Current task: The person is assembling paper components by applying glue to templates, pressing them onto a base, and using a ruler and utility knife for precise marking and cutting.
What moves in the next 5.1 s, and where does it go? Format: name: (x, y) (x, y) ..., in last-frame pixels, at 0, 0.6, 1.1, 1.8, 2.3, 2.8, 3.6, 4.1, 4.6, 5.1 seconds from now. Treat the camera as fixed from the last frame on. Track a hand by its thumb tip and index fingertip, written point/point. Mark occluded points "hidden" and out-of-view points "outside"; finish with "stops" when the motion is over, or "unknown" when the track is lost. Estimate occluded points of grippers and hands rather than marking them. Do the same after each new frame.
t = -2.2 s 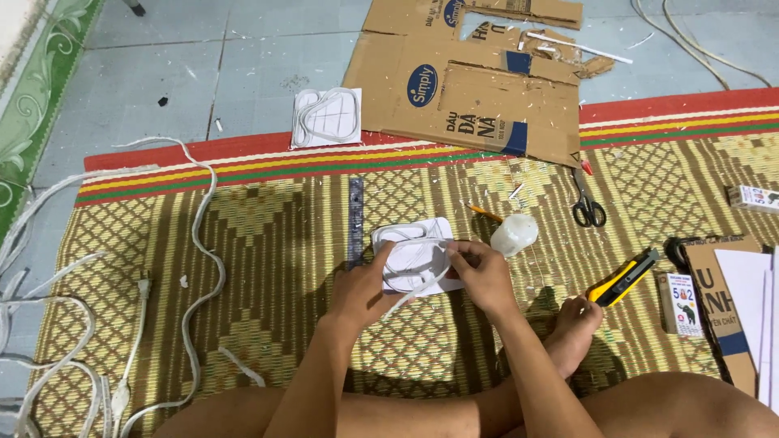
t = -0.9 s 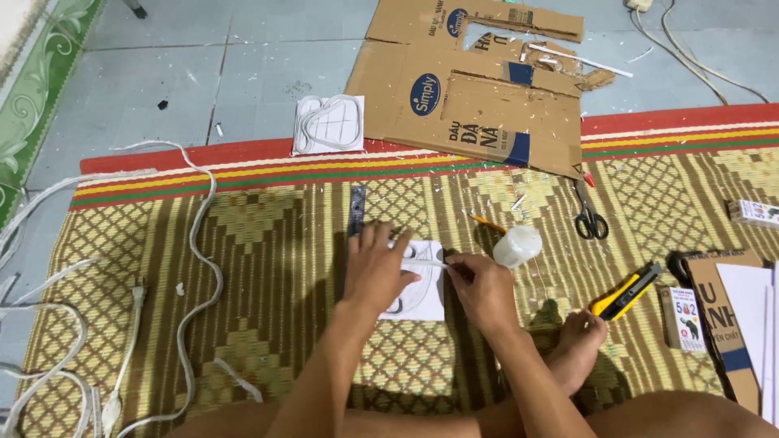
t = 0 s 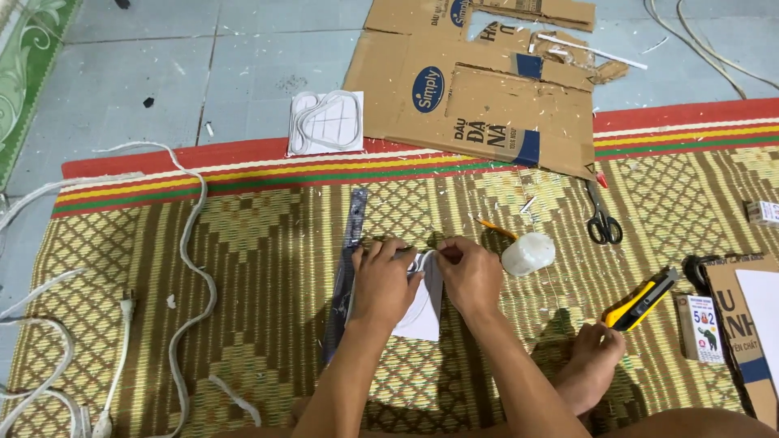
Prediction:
translucent white glue bottle: (528, 254) (528, 254) (528, 254) (528, 254) (528, 254) (527, 263) (467, 275) (462, 283) (458, 282) (458, 275)
left hand: (418, 275)/(415, 253) (421, 275)/(427, 256) (432, 293)/(436, 258) (437, 299)/(437, 258) (438, 300)/(435, 257) (446, 301)/(436, 257) (448, 304)/(433, 262) (440, 305)/(433, 255) (440, 306)/(431, 259) (440, 308)/(427, 260)
right hand: (442, 260)/(440, 251) (443, 277)/(442, 264) (443, 275)/(445, 262) (441, 277)/(446, 271) (534, 294)/(582, 272) (507, 283)/(535, 247) (472, 298)/(478, 256) (462, 304)/(471, 265) (455, 302)/(468, 263) (455, 298)/(473, 261)

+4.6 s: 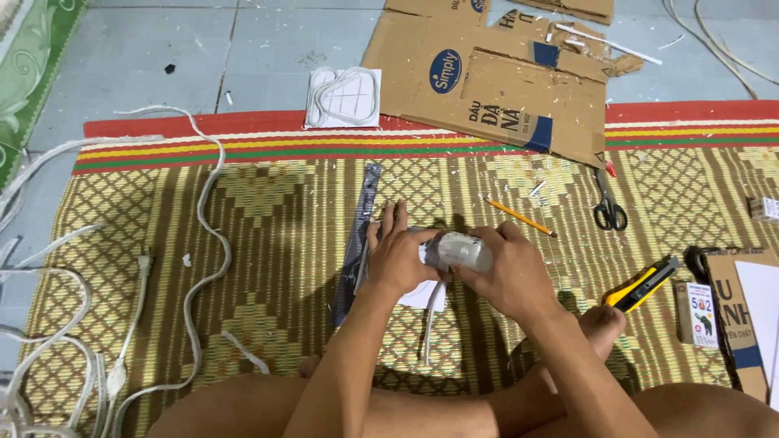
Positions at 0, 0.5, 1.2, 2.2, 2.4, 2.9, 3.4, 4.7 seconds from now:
white paper template with looped cord: (420, 286) (420, 286) (420, 288) (428, 270) (427, 266) (431, 262) (438, 266) (430, 284)
translucent white glue bottle: (463, 253) (463, 247) (440, 236) (490, 228) (563, 226) (574, 216) stops
left hand: (444, 276)/(438, 232) (445, 278)/(434, 232) (443, 271)/(432, 234) (450, 275)/(438, 232) (448, 272)/(442, 228) (454, 267)/(444, 224) (455, 262)/(433, 223) (423, 254)/(431, 225)
right hand: (459, 272)/(474, 236) (459, 269)/(479, 235) (446, 254)/(443, 219) (486, 254)/(508, 215) (556, 232)/(590, 223) (554, 227)/(600, 212) (462, 304)/(477, 281) (462, 295)/(461, 265)

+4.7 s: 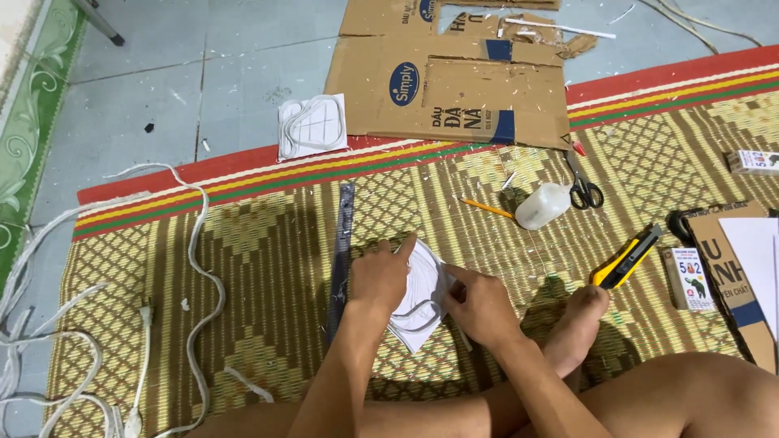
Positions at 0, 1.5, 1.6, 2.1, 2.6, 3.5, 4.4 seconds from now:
left hand: (406, 267)/(411, 238) (401, 269)/(422, 249) (402, 270)/(423, 248) (405, 275)/(411, 246) (405, 273)/(404, 245) (409, 280)/(425, 250) (406, 284)/(401, 255)
right hand: (449, 301)/(445, 272) (456, 297)/(446, 280) (455, 300)/(449, 287) (467, 301)/(462, 275) (478, 287)/(480, 277) (474, 285)/(475, 281) (530, 255)/(560, 242)

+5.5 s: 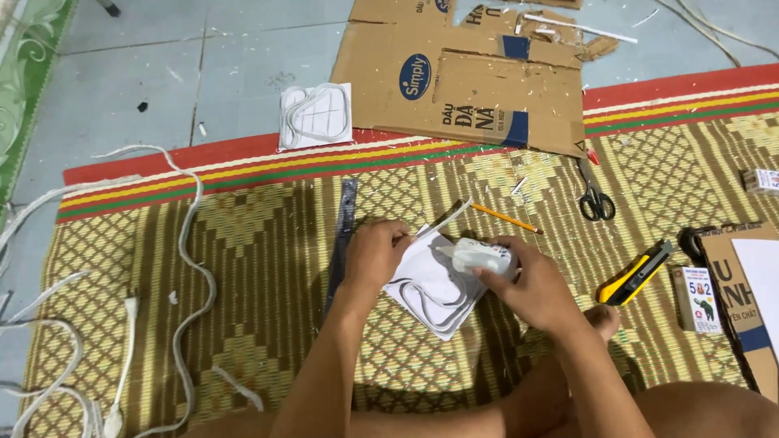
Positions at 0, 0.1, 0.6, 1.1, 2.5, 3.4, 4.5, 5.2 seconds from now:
translucent white glue bottle: (482, 258) (483, 258) (474, 256) (459, 260) (553, 235) (535, 234) stops
left hand: (408, 241)/(409, 230) (412, 244)/(411, 236) (411, 237)/(395, 237) (417, 239)/(388, 240) (418, 241)/(397, 239) (406, 228)/(379, 256) (395, 248)/(394, 245) (400, 247)/(399, 243)
right hand: (485, 274)/(495, 243) (485, 275)/(497, 247) (476, 276)/(486, 246) (455, 283)/(468, 248) (531, 242)/(578, 234) (513, 336)/(543, 294) (419, 228)/(426, 234) (449, 223)/(454, 229)

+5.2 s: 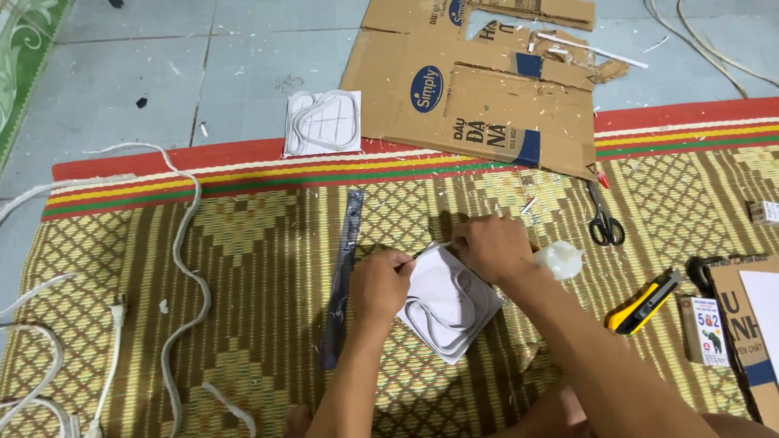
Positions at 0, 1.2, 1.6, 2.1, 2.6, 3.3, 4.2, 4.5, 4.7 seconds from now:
white paper template with looped cord: (444, 303) (443, 302) (435, 304) (428, 308) (428, 303) (427, 304) (426, 303) (430, 302) (435, 301)
left hand: (411, 267)/(410, 263) (406, 261)/(376, 227) (379, 254)/(391, 249) (381, 241)/(385, 247) (368, 243)/(390, 232) (388, 228)/(361, 198) (383, 237)/(358, 206) (409, 271)/(392, 223) (441, 295)/(410, 242)
right hand: (463, 244)/(467, 250) (453, 276)/(454, 266) (446, 281)/(461, 278) (442, 289)/(461, 289) (447, 286)/(465, 292) (446, 287)/(468, 305) (446, 286)/(466, 301) (453, 285)/(469, 294) (450, 289)/(467, 295)

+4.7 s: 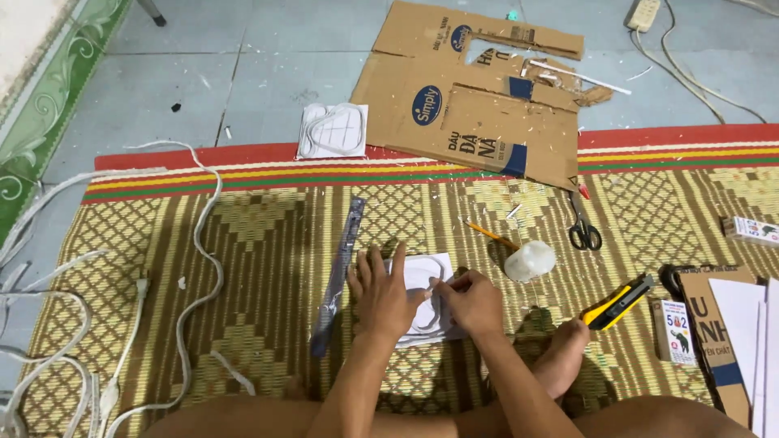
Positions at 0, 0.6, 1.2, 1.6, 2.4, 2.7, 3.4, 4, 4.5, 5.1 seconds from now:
white paper template with looped cord: (422, 298) (421, 296) (424, 296) (423, 295) (426, 282) (427, 278) (427, 284) (429, 284) (426, 285) (422, 270)
translucent white glue bottle: (529, 262) (529, 262) (529, 262) (529, 262) (529, 262) (529, 262) (529, 262) (528, 250) (480, 269) (481, 282)
left hand: (427, 292)/(401, 244) (426, 294)/(382, 254) (427, 293)/(383, 257) (425, 294)/(382, 262) (416, 291)/(398, 255) (413, 290)/(403, 294) (416, 288)/(388, 292) (417, 292)/(391, 290) (413, 287)/(379, 279) (406, 269)/(384, 250)
right hand: (436, 287)/(452, 294) (440, 294)/(452, 301) (554, 291)/(586, 279) (458, 313)/(441, 282) (426, 314)/(434, 315) (424, 307)/(433, 314) (490, 356)/(492, 343) (514, 266)/(534, 234) (471, 292)/(489, 262) (462, 297)/(482, 276)

